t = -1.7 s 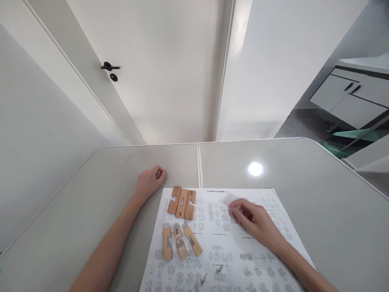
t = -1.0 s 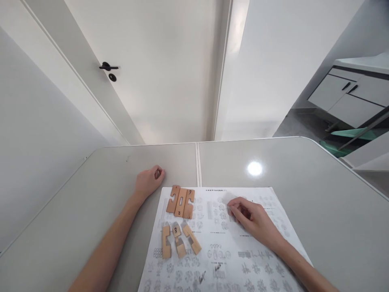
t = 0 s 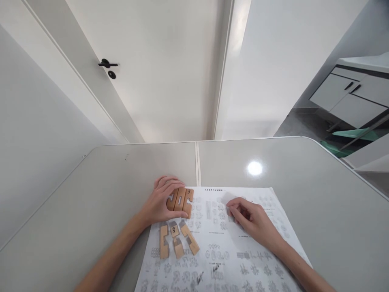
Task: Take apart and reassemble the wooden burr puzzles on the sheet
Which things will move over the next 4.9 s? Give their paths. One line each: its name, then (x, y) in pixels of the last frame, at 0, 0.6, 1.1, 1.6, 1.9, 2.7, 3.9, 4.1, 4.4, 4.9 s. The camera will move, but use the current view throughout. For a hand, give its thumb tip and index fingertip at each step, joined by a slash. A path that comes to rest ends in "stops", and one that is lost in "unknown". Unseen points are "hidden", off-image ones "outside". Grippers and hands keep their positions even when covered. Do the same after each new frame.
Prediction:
flat brown notched puzzle piece: (172, 200) (174, 202) (172, 200) (170, 200) (170, 201) (171, 203) hidden hidden hidden (237, 197)
flat brown slotted puzzle piece marked 2: (180, 200) (180, 202) (179, 199) (176, 198) (176, 198) (177, 201) (203, 205) (231, 215) (237, 215) (244, 205)
flat brown notched puzzle piece marked 3: (188, 203) (187, 203) (187, 199) (184, 197) (184, 197) (185, 200) (216, 209) (249, 219) (253, 217) (258, 209)
left hand: (188, 217)/(186, 189) (190, 223)/(192, 190) (188, 215)/(189, 185) (185, 209)/(184, 182) (186, 210)/(185, 182) (189, 221)/(190, 185) (220, 231)/(223, 187) (257, 248)/(262, 197) (265, 238)/(267, 196) (245, 235)/(236, 232)
right hand: (231, 208)/(229, 214) (232, 208)/(229, 214) (231, 208)/(229, 214) (232, 208)/(229, 214) (232, 208)/(229, 214) (232, 209)/(229, 213) (237, 209)/(225, 206) (253, 197)/(229, 199) (252, 194)/(238, 198) (252, 192)/(240, 187)

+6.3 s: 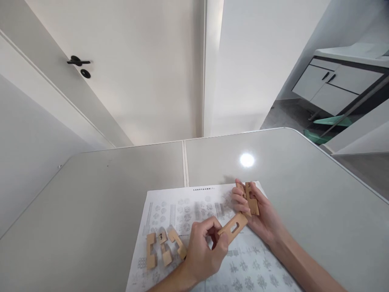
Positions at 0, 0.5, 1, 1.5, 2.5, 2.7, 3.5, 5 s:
flat brown notched puzzle piece: (241, 191) (237, 204) (246, 223) (246, 227) (254, 228) (253, 230) (258, 231) (243, 237)
flat brown slotted puzzle piece marked 2: (233, 227) (221, 204) (210, 196) (219, 198) (233, 208) (222, 202) (224, 203) (231, 216)
flat brown notched puzzle piece marked 3: (252, 200) (245, 201) (234, 203) (231, 206) (233, 207) (225, 206) (229, 207) (226, 209)
left hand: (230, 231)/(218, 245) (212, 213)/(215, 228) (207, 206)/(210, 217) (215, 211)/(215, 215) (224, 221)/(226, 223) (215, 212)/(215, 220) (216, 217)/(219, 220) (220, 225)/(223, 226)
right hand: (248, 183)/(241, 181) (238, 191)/(232, 186) (231, 206)/(228, 221) (227, 212)/(232, 225) (232, 216)/(231, 222) (230, 217)/(233, 228) (236, 215)/(247, 233) (232, 225)/(234, 244)

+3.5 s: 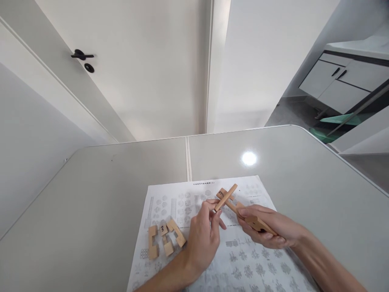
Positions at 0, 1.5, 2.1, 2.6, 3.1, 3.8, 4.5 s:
flat brown notched puzzle piece: (259, 225) (243, 231) (259, 201) (250, 191) (262, 191) (246, 203) (237, 220)
flat brown slotted puzzle piece marked 2: (226, 198) (232, 210) (220, 199) (222, 201) (228, 203) (219, 205) (223, 213)
flat brown notched puzzle piece marked 3: (230, 202) (227, 203) (219, 198) (223, 201) (228, 204) (222, 212) (225, 215)
left hand: (216, 211)/(220, 214) (221, 219)/(224, 220) (217, 206)/(214, 213) (218, 208)/(215, 215) (222, 205)/(219, 213) (212, 196)/(209, 227) (219, 201)/(223, 218)
right hand: (237, 210)/(247, 228) (233, 219)/(234, 237) (256, 179)/(252, 195) (254, 183)/(251, 190) (259, 176)/(251, 181) (251, 189)/(249, 202) (243, 205)/(235, 202)

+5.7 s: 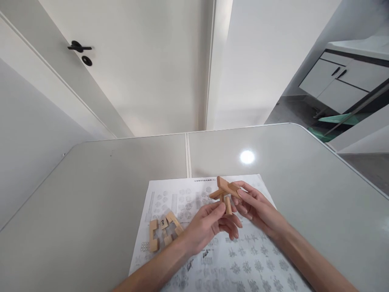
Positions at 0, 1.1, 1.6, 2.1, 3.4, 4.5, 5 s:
flat brown notched puzzle piece: (229, 188) (232, 197) (232, 195) (234, 179) (245, 175) stops
flat brown slotted puzzle piece marked 2: (219, 195) (221, 197) (220, 194) (234, 179) (245, 175) stops
flat brown notched puzzle piece marked 3: (228, 204) (228, 203) (228, 200) (234, 179) (245, 175) stops
pale notched wooden block marked 1: (153, 235) (153, 235) (153, 235) (153, 235) (153, 235) (159, 239) (197, 228)
pale notched wooden block marked 3: (165, 232) (165, 232) (165, 232) (165, 232) (165, 232) (168, 231) (204, 224)
pale notched wooden block marked 2: (175, 222) (175, 222) (175, 222) (175, 222) (175, 222) (178, 225) (215, 222)
left hand: (224, 202)/(236, 216) (229, 210)/(239, 224) (224, 205)/(234, 221) (212, 192)/(225, 214) (248, 243)/(244, 251) (178, 235)/(171, 214) (214, 237)/(211, 208)
right hand: (238, 190)/(232, 191) (231, 198)/(229, 201) (234, 198)/(234, 207) (239, 184)/(243, 200) (228, 196)/(232, 205) (228, 200)/(231, 208) (224, 209)/(226, 213)

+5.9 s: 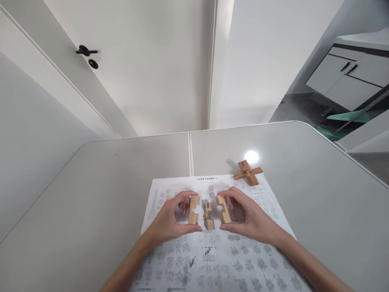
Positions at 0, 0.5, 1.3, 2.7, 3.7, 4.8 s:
pale notched wooden block marked 1: (193, 210) (197, 208) (195, 206) (197, 207) (210, 233) (200, 209)
pale notched wooden block marked 3: (209, 217) (209, 217) (209, 217) (209, 216) (209, 220) (198, 203)
pale notched wooden block marked 2: (224, 209) (222, 206) (223, 203) (223, 196) (223, 196) (225, 204)
left hand: (204, 230)/(198, 198) (203, 226)/(199, 197) (202, 222)/(197, 193) (204, 223)/(200, 197) (215, 246)/(214, 212) (211, 223)/(199, 196)
right hand: (220, 227)/(217, 202) (221, 226)/(219, 196) (222, 214)/(220, 191) (218, 219)/(208, 216) (216, 219)/(216, 219) (221, 217)/(220, 197)

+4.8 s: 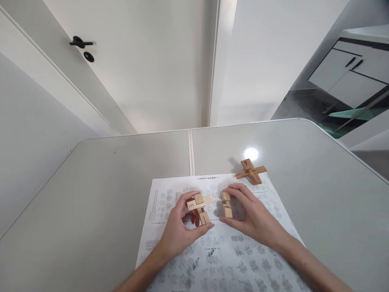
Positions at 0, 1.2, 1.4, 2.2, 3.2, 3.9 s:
pale notched wooden block marked 1: (202, 210) (216, 238) (212, 231) (219, 200) (234, 183) (234, 184)
pale notched wooden block marked 3: (199, 203) (217, 225) (210, 215) (219, 199) (234, 183) (234, 184)
pale notched wooden block marked 2: (227, 204) (220, 231) (211, 222) (221, 198) (234, 183) (234, 184)
left hand: (213, 224)/(200, 196) (225, 249)/(222, 214) (221, 244)/(214, 205) (211, 226)/(203, 193) (207, 219)/(206, 199) (207, 215)/(210, 216)
right hand: (223, 217)/(222, 196) (218, 240)/(212, 211) (221, 220)/(215, 217) (228, 196)/(226, 217) (237, 185)/(231, 195) (222, 205)/(223, 216)

